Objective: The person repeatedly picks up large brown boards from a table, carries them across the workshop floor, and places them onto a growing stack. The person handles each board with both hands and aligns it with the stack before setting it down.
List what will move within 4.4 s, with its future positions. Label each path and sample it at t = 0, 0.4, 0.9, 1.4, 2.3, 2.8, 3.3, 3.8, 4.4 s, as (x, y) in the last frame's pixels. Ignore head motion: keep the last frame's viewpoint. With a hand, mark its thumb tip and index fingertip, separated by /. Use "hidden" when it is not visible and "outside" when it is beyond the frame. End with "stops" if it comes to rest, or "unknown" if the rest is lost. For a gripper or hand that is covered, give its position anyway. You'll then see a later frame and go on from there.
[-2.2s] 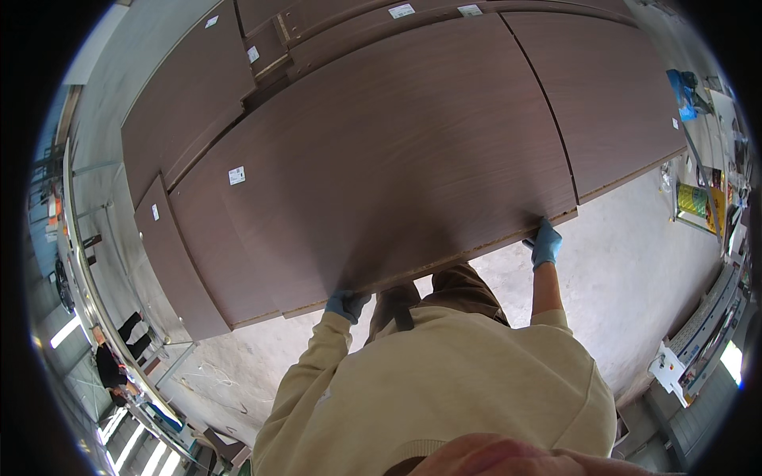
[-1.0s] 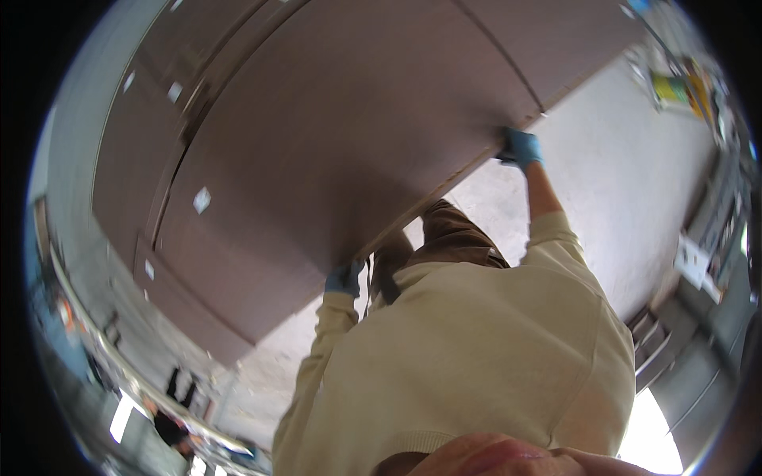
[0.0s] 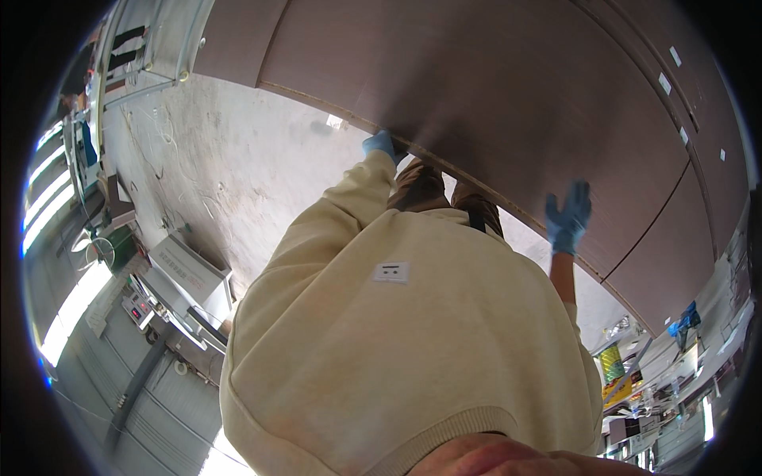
large brown board: (494, 95) (493, 70) (537, 75) (548, 99) (550, 95) (548, 94) (531, 91) (558, 118) (558, 120)
left hand: (398, 129)/(394, 132) (403, 139)/(398, 139) (395, 41)/(365, 36) (403, 40)/(369, 42) (402, 42)/(372, 41) (397, 39)/(367, 37) (403, 35)/(380, 33) (399, 34)/(345, 42) (397, 34)/(357, 36)
right hand: (554, 196)/(575, 183) (529, 179)/(558, 166) (529, 169)/(555, 163) (523, 172)/(553, 165) (525, 174)/(554, 165) (525, 174)/(554, 166) (566, 205)/(586, 214) (596, 261)/(584, 257) (596, 262)/(584, 257)

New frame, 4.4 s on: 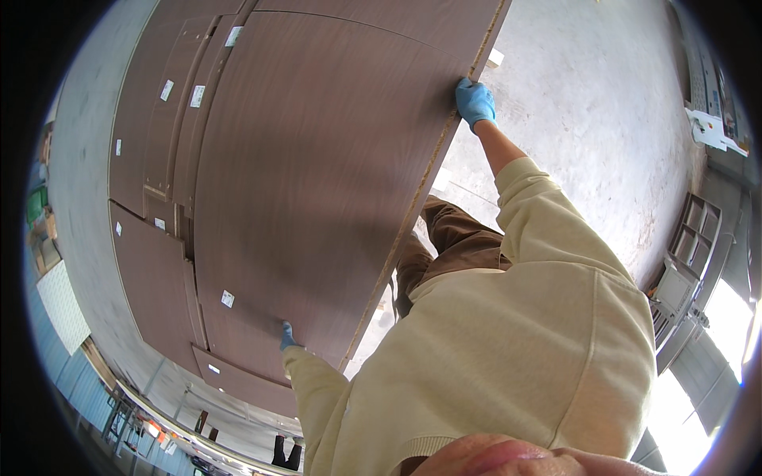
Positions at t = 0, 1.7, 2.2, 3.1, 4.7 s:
large brown board: (310, 190) (303, 200) (307, 197) (307, 230) (239, 139)
left hand: (287, 320)/(295, 338) (312, 338)/(313, 329) (341, 332)/(342, 323) (348, 326)/(347, 318) (442, 260)/(438, 243)
right hand: (465, 79)/(466, 91) (455, 79)/(459, 84) (468, 77)/(472, 90) (469, 60)/(464, 68) (583, 216)/(581, 218)

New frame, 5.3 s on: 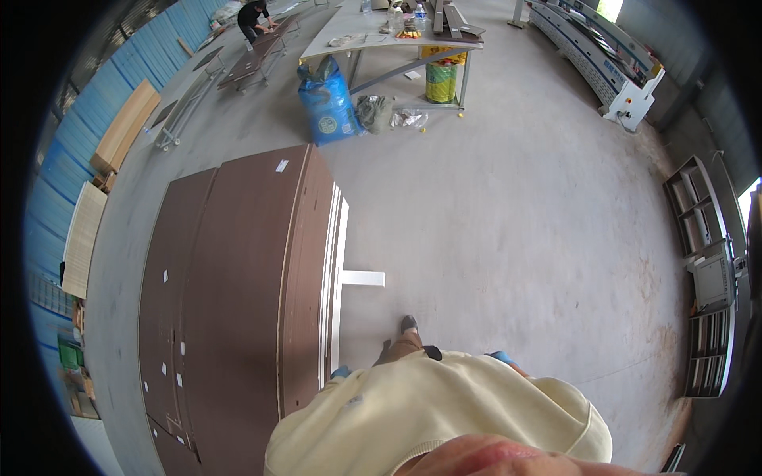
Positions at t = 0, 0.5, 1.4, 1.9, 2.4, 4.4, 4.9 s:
left hand: (348, 361)/(352, 364) (371, 215)/(375, 223) (355, 159)/(356, 163) (310, 140)/(315, 144) (291, 152)/(296, 153) (297, 43)/(298, 45) (301, 42)/(300, 42)
right hand: (482, 352)/(486, 356) (495, 263)/(496, 273) (444, 131)/(449, 139) (361, 85)/(364, 88) (282, 91)/(284, 94) (364, 13)/(373, 11) (354, 11)/(361, 11)

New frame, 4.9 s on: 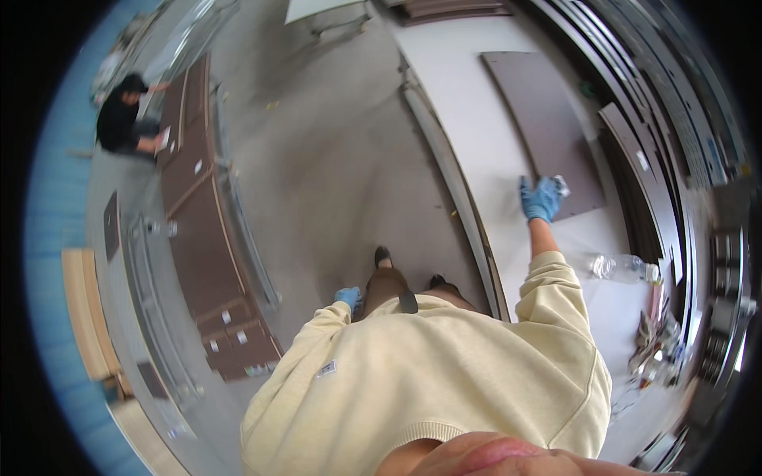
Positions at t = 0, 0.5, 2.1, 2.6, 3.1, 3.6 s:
small brown rectangular panel: (545, 125) (479, 124) (472, 344) (484, 430) outside outside
left hand: (358, 286)/(360, 291) (406, 162)/(405, 171) (546, 325)/(541, 336) (550, 449)/(541, 456) outside outside
right hand: (522, 178)/(544, 180) (436, 198)/(451, 182) (381, 441)/(392, 450) outside outside outside

